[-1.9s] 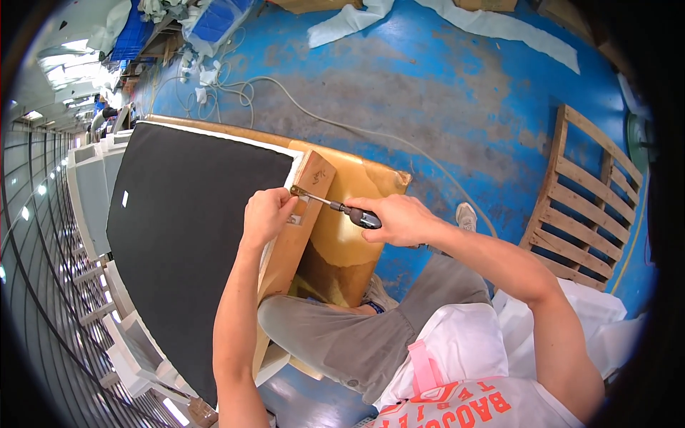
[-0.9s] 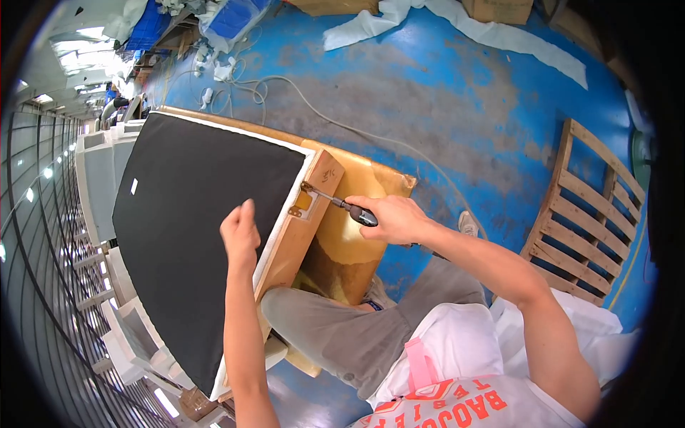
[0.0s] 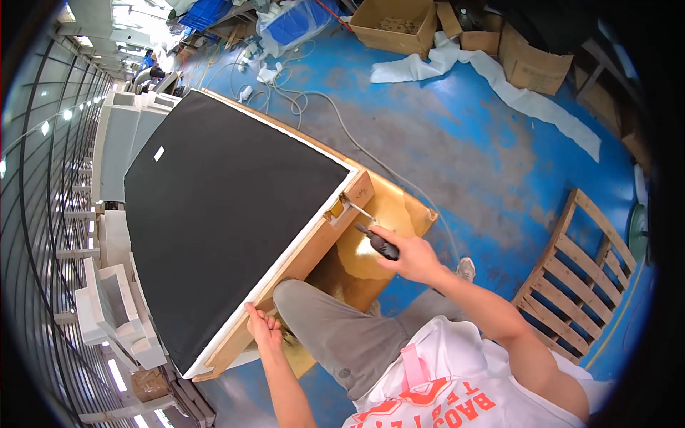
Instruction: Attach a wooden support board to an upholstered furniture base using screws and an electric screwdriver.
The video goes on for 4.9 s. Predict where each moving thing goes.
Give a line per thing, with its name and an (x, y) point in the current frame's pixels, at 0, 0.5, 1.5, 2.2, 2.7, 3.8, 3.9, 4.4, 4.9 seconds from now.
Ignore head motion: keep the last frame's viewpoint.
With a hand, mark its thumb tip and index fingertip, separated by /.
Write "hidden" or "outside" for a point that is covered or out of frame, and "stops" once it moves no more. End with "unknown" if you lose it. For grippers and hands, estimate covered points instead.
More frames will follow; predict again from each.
black electric screwdriver: (384, 247) (348, 224) (432, 260) (413, 283) (400, 296) (321, 244) (318, 250) (311, 255) (317, 251)
notched wooden support board: (293, 272) (295, 270) (283, 283) (283, 283) (283, 283) (280, 286) (283, 282) (274, 296) (269, 301)
left hand: (243, 303)/(259, 318) (245, 303)/(260, 317) (365, 207)/(375, 216) (330, 241)/(346, 249) (340, 250)/(352, 259) (256, 314)/(266, 305) (258, 315)/(266, 305) (255, 324)/(266, 321) (257, 321)/(271, 322)
right hand: (383, 258)/(377, 226) (348, 236)/(342, 205) (425, 276)/(426, 240) (408, 301)/(398, 262) (396, 311)/(386, 273) (319, 255)/(324, 236) (313, 260)/(318, 241) (307, 264)/(314, 246) (309, 257)/(317, 243)

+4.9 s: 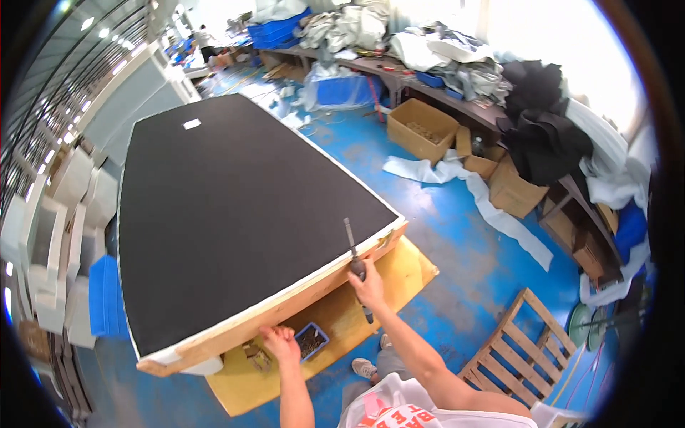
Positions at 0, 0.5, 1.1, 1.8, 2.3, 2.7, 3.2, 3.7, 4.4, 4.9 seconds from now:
black electric screwdriver: (359, 270) (345, 277) (371, 269) (382, 259) (368, 261) (308, 299) (288, 307) (289, 310) (285, 317) (272, 317)
notched wooden support board: (289, 306) (313, 288) (290, 309) (260, 324) (253, 323) (240, 331) (253, 320) (254, 326) (256, 328) (250, 326)
left hand: (259, 326)/(272, 331) (241, 334)/(259, 341) (189, 368)/(194, 372) (177, 360)/(159, 357) (170, 359)/(154, 356) (171, 360)/(156, 357) (237, 373)/(241, 374) (256, 358)/(251, 347) (247, 376)/(250, 373) (232, 361)/(240, 365)
right hand: (351, 273)/(360, 263) (340, 285)/(350, 269) (363, 274)/(369, 261) (376, 260)/(379, 247) (358, 259)/(366, 250) (299, 298)/(310, 287) (274, 307)/(285, 297) (277, 309)/(288, 299) (273, 317)/(285, 308) (260, 318)/(274, 306)

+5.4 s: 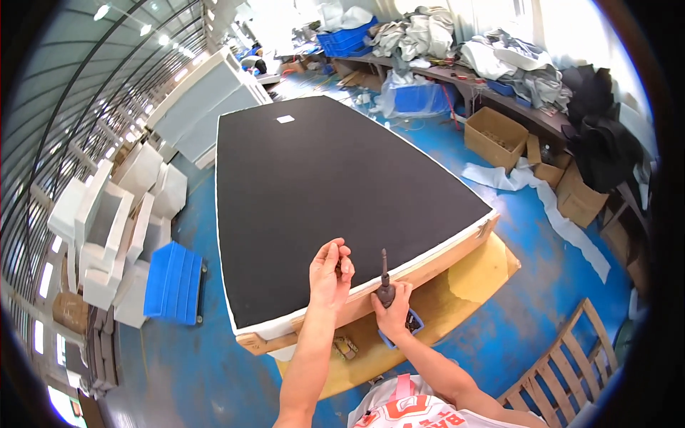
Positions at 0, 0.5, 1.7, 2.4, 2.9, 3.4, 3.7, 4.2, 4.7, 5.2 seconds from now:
black electric screwdriver: (385, 295) (384, 294) (382, 294) (406, 284) (423, 277) (412, 275) (417, 279) (404, 283) (396, 287) (398, 288)
notched wooden support board: (375, 294) (384, 293) (392, 291) (362, 305) (369, 300) (357, 300) (360, 303) (357, 305) (354, 308) (351, 310)
brass metal bracket: hidden hidden hidden (344, 345) (344, 341) (325, 363) (325, 364) (326, 362) (281, 327) (283, 326)
brass screw: hidden (359, 242) (375, 241) (416, 221) (437, 209) (424, 207) (431, 210) (415, 217) (402, 224) (407, 224)
left hand: (332, 243)/(342, 240) (358, 226)/(363, 232) (383, 244)/(378, 250) (345, 341)/(335, 334) (333, 320)/(337, 313) (324, 370)/(323, 364) (330, 371)/(314, 363) (331, 370)/(321, 357) (282, 335)/(278, 317) (280, 335)/(281, 318)
right hand: (374, 295)/(391, 284) (372, 294)/(390, 284) (373, 296)/(388, 285) (392, 286)/(405, 274) (410, 277)/(426, 263) (402, 277)/(414, 264) (403, 279)/(416, 267) (391, 285)/(405, 275) (383, 287)/(397, 278) (385, 288)/(399, 278)

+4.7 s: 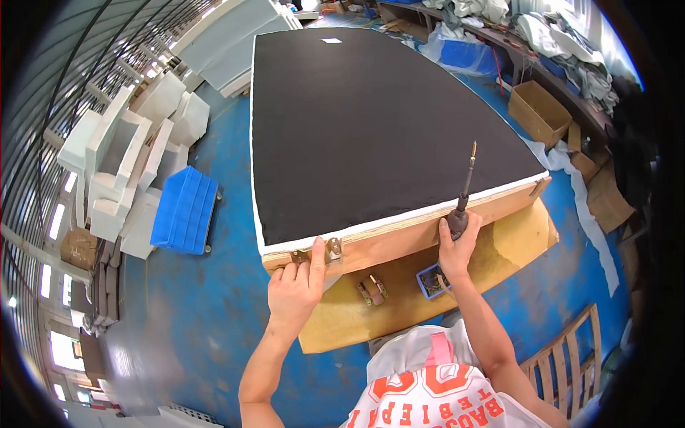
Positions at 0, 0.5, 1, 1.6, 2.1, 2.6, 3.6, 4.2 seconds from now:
black electric screwdriver: (457, 221) (460, 223) (459, 222) (452, 234) (454, 281) (392, 355) (359, 341) (358, 333)
notched wooden support board: (412, 238) (408, 240) (408, 239) (416, 244) (433, 250) stops
brass screw: (474, 149) (479, 150) (479, 149) (467, 168) (455, 218) (364, 260) (336, 253) (335, 248)
right hand: (443, 219)/(460, 211) (445, 220)/(461, 212) (445, 220)/(462, 211) (438, 232)/(455, 223) (441, 287)/(450, 268) (385, 376)/(384, 332) (357, 350)/(354, 317) (353, 343)/(353, 310)

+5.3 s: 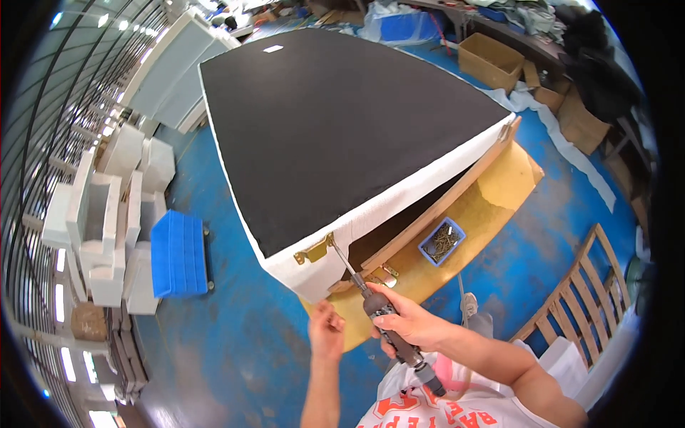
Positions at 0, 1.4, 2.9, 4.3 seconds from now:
black electric screwdriver: (379, 308) (381, 356) (356, 340) (347, 331)
left hand: (327, 308)/(327, 302) (322, 293)/(329, 297) (315, 265)/(328, 269) (316, 293)/(320, 292)
right hand: (378, 321)/(371, 285) (376, 377)/(371, 339) (348, 356)/(347, 322) (341, 348)/(340, 315)

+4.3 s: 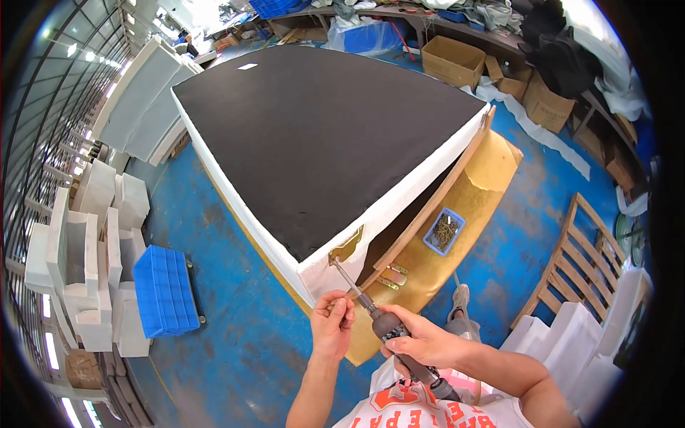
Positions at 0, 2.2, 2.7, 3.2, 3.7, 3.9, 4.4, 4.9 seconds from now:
black electric screwdriver: (390, 327) (407, 333) (400, 328) (398, 323) (416, 347) (417, 348) (405, 338) (398, 335)
left hand: (341, 299)/(345, 297) (345, 263)/(359, 268) (380, 308)/(385, 303) (349, 295)/(355, 296) (322, 292)/(334, 291) (328, 296)/(341, 297) (341, 273)/(353, 278) (383, 314)/(392, 305)
right hand: (390, 346)/(376, 314) (409, 351)/(390, 324) (397, 347)/(385, 317) (397, 343)/(385, 313) (414, 366)/(402, 326) (416, 369)/(402, 334) (402, 357)/(391, 331) (393, 351)/(385, 323)

